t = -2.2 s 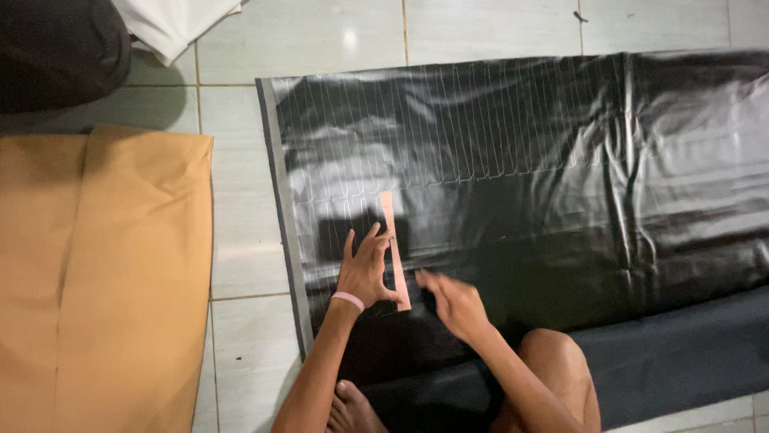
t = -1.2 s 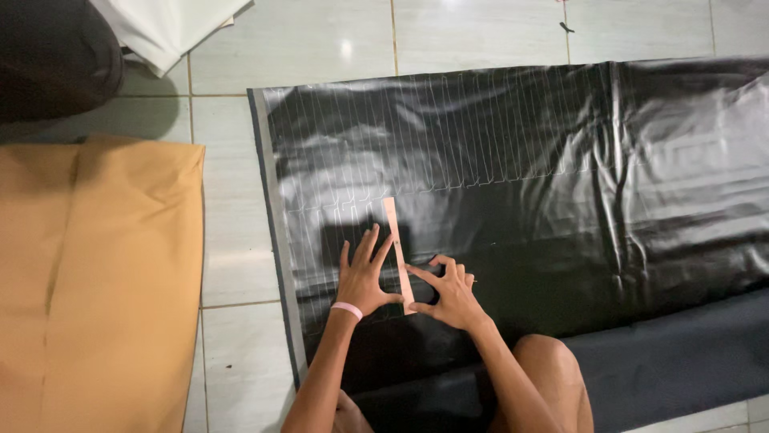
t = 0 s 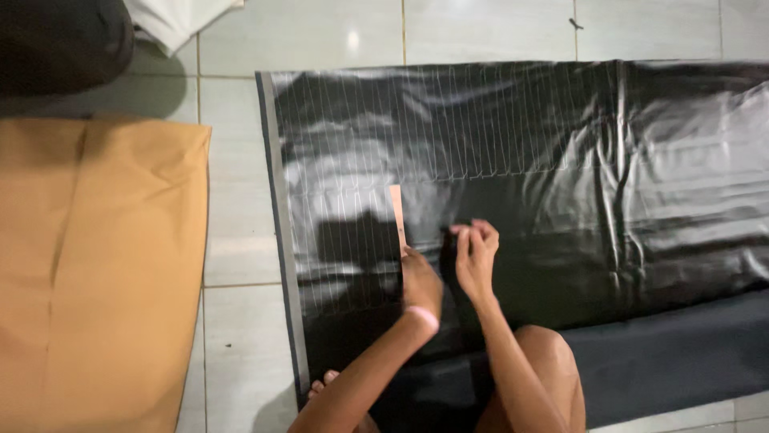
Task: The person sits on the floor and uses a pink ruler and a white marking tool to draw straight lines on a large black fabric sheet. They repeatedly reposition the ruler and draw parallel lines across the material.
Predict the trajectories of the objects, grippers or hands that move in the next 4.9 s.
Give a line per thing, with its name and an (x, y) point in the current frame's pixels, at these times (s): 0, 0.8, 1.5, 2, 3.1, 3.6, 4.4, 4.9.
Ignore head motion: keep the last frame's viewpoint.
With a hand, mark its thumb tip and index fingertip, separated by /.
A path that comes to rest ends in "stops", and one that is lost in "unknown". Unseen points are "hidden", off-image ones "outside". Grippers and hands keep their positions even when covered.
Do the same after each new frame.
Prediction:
pink ruler strip: (401, 241) (408, 235) (405, 241) (405, 241) (433, 224) (413, 258) stops
small thin marking tool: (448, 230) (408, 199) (419, 253) (428, 292) hidden hidden hidden hidden
left hand: (421, 274)/(410, 252) (426, 260)/(419, 247) (411, 293)/(398, 229) (409, 291)/(397, 233) (441, 279)/(441, 245) (405, 303)/(405, 266) (279, 284)/(269, 265) (414, 282)/(399, 253)
right hand: (459, 230)/(456, 225) (424, 206)/(411, 203) (428, 279)/(416, 267) (444, 295)/(433, 288) (660, 310)/(672, 306) (504, 285)/(509, 272) outside (450, 311)/(456, 272)

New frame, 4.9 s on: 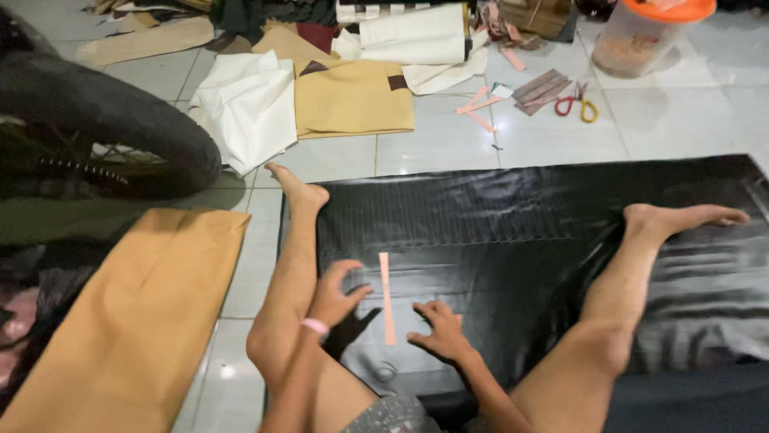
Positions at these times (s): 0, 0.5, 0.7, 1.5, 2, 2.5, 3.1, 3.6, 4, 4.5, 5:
pink ruler strip: (387, 298) (382, 282) (380, 278) (376, 280) (386, 282) (386, 282) (380, 272) (379, 277) (380, 278) (398, 286) (396, 280)
small thin marking tool: hidden hidden hidden (432, 299) (405, 265) (379, 232) (385, 324) (383, 264) (381, 266) hidden hidden
left hand: (365, 290)/(356, 267) (377, 313)/(376, 262) (376, 311)/(376, 258) (371, 311)/(369, 264) (402, 291)/(408, 281) (403, 293)/(401, 283) (380, 309)/(377, 261) (378, 315)/(374, 257) (380, 315)/(374, 257) (398, 321)/(393, 267) (395, 315)/(392, 260)
right hand: (410, 335)/(416, 302) (391, 320)/(390, 293) (387, 317)/(388, 290) (385, 319)/(386, 291) (382, 301)/(377, 305) (388, 235)/(380, 234) (396, 324)/(388, 319) (397, 271)/(388, 268) (390, 263)/(385, 263) (406, 298)/(406, 280) (403, 323)/(401, 289)

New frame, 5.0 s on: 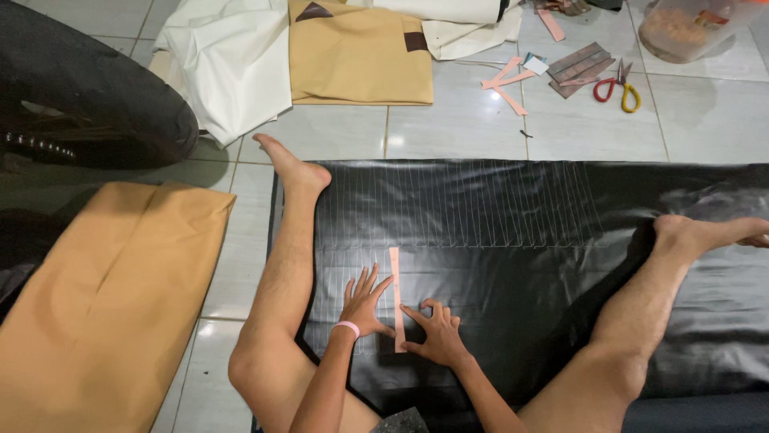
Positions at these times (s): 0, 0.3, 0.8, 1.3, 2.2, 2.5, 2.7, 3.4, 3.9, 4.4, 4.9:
pink ruler strip: (398, 300) (396, 298) (394, 283) (396, 285) (395, 284) (393, 285) (390, 286) (399, 275) (412, 302) (406, 299) (405, 291)
small thin marking tool: hidden hidden hidden (393, 245) (401, 337) (397, 274) (392, 275) (486, 313) (479, 334) hidden hidden
left hand: (395, 341)/(393, 275) (394, 332)/(390, 282) (404, 318)/(409, 299) (410, 302)/(409, 290) (394, 327)/(390, 272) (390, 327)/(387, 267) (388, 329)/(385, 266) (398, 290)/(391, 292) (404, 318)/(392, 279) (404, 332)/(398, 276) (406, 322)/(400, 267)
right hand: (404, 349)/(402, 308) (405, 329)/(408, 296) (396, 322)/(386, 317) (401, 246)/(393, 246) (421, 340)/(410, 332) (412, 281)/(405, 276) (404, 274)/(399, 271) (496, 312)/(490, 310) (424, 357)/(425, 316) (410, 351)/(410, 309) (411, 340)/(410, 299)

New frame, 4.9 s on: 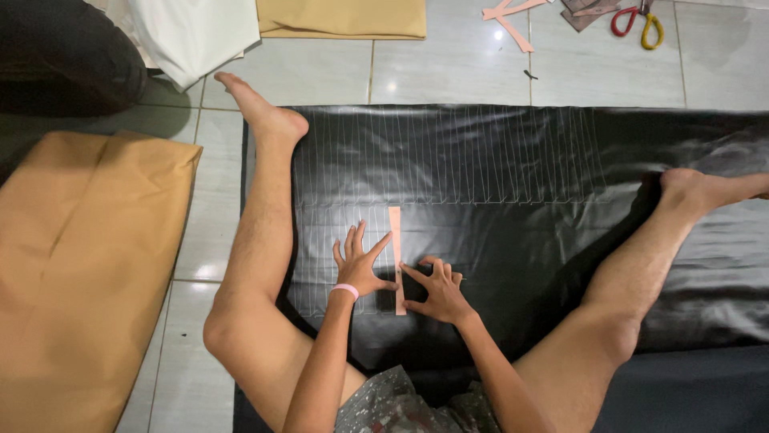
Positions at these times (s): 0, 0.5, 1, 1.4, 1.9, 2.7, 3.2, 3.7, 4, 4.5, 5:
pink ruler strip: (398, 261) (397, 258) (397, 260) (398, 251) (403, 253) (404, 257) (403, 258) (402, 261) (416, 266) (413, 258) (411, 259)
small thin marking tool: hidden hidden hidden (420, 230) hidden hidden (417, 310) (423, 269) (483, 298) (480, 291) (479, 290)
left hand: (399, 294)/(392, 236) (399, 297)/(391, 236) (399, 301)/(391, 236) (429, 265)/(426, 253) (412, 278)/(424, 260) (405, 298)/(399, 234) (406, 300)/(398, 228) (409, 307)/(400, 232) (416, 303)/(406, 236) stops
right hand: (405, 310)/(403, 268) (404, 317)/(403, 270) (404, 318)/(403, 270) (415, 249)/(416, 230) (405, 285)/(397, 283) (425, 253)/(412, 244) (433, 311)/(420, 304) (434, 276)/(429, 271) (426, 323)/(426, 283) (420, 312)/(420, 276) (418, 313)/(420, 278)

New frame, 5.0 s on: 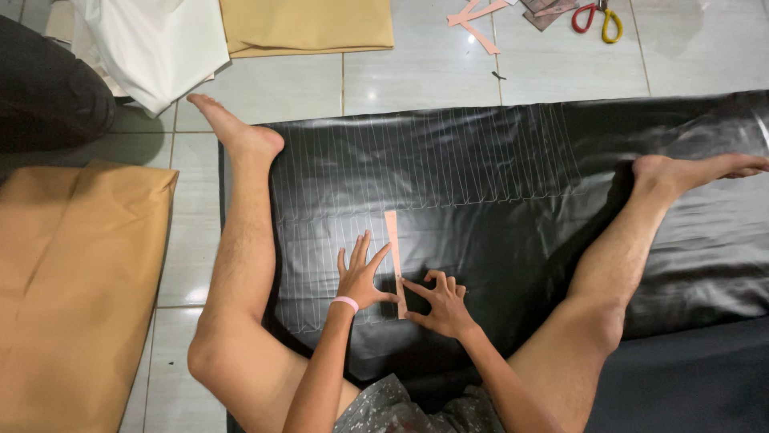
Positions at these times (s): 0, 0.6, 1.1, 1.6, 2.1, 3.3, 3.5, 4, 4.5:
pink ruler strip: (396, 265) (398, 247) (401, 256) (403, 264) (399, 260) (405, 262) (405, 263) (406, 264) (411, 252)
left hand: (402, 307)/(391, 243) (434, 262)/(433, 250) (401, 276)/(421, 259) (406, 295)/(403, 257) (404, 305)/(394, 253) (409, 306)/(396, 243) (409, 307)/(398, 244) (412, 310)/(399, 242) (440, 265)/(442, 255)
right hand: (405, 318)/(406, 284) (406, 274)/(399, 263) (410, 284)/(404, 281) (417, 211)/(412, 209) (434, 325)/(417, 317) (415, 317)/(415, 278) (413, 318)/(414, 279) (410, 319)/(413, 279) (420, 282)/(406, 275)

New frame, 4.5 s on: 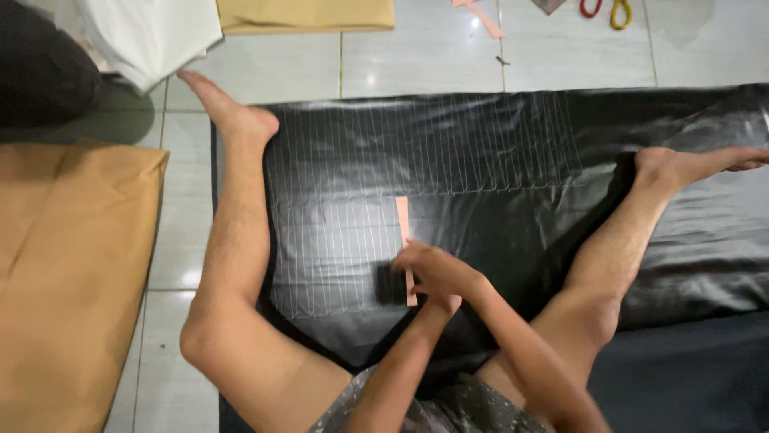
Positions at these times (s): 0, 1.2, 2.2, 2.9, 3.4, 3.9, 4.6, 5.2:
pink ruler strip: (406, 248) (407, 260) (402, 260) (419, 261) (417, 259) (415, 255) (415, 254) (418, 259)
small thin marking tool: hidden hidden (411, 272) (486, 285) (483, 282) (481, 281) (451, 241) (424, 206)
left hand: (435, 262)/(437, 251) (411, 305)/(403, 238) (404, 306)/(397, 243) (421, 295)/(402, 235) (419, 302)/(410, 240) (419, 296)/(415, 251) (422, 284)/(435, 262) (420, 300)/(415, 242)
right hand: (416, 279)/(403, 272) (427, 269)/(414, 257) (428, 278)/(419, 272) (426, 315)/(426, 272) (421, 312)/(423, 270) (430, 287)/(436, 254) (425, 289)/(419, 286) (436, 212)/(430, 208)

